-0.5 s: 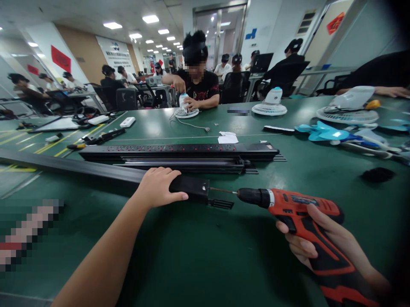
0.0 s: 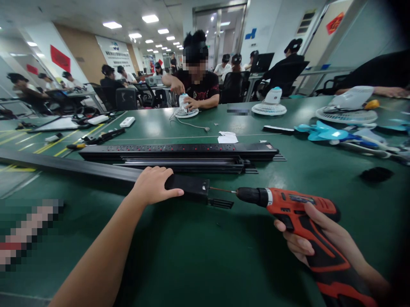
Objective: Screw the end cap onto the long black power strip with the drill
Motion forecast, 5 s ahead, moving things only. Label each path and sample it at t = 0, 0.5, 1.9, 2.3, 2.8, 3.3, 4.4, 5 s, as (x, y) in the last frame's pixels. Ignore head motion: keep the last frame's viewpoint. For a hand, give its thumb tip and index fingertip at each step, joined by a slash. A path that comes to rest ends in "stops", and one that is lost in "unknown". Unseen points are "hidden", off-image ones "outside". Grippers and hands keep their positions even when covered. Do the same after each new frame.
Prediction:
red and black cordless drill: (301, 220) (301, 219) (299, 215) (300, 215) (296, 212) stops
long black power strip: (108, 171) (107, 172) (108, 179) (109, 179) (107, 180) (105, 182) (107, 182) (100, 182)
left hand: (183, 191)/(171, 180) (184, 190)/(171, 180) (183, 192)/(169, 182) (183, 192)/(170, 181) (191, 199)/(182, 176) (198, 197)/(184, 180) (198, 193)/(189, 179) (199, 192)/(187, 182)
right hand: (301, 204)/(282, 228) (300, 204)/(281, 227) (300, 199)/(279, 223) (300, 201)/(280, 222) (296, 198)/(278, 220) (294, 197)/(274, 216) (294, 196)/(282, 218) (292, 196)/(281, 212)

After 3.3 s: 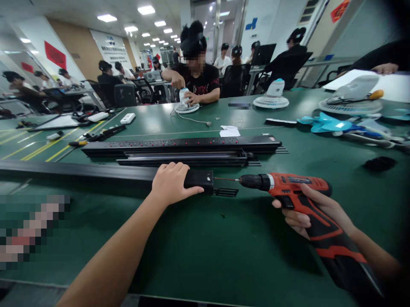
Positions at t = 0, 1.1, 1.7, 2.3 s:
long black power strip: (111, 175) (113, 175) (106, 175) (103, 176)
right hand: (298, 186)/(278, 205) (298, 185)/(286, 206) (296, 185)/(286, 201) (298, 185)/(284, 204)

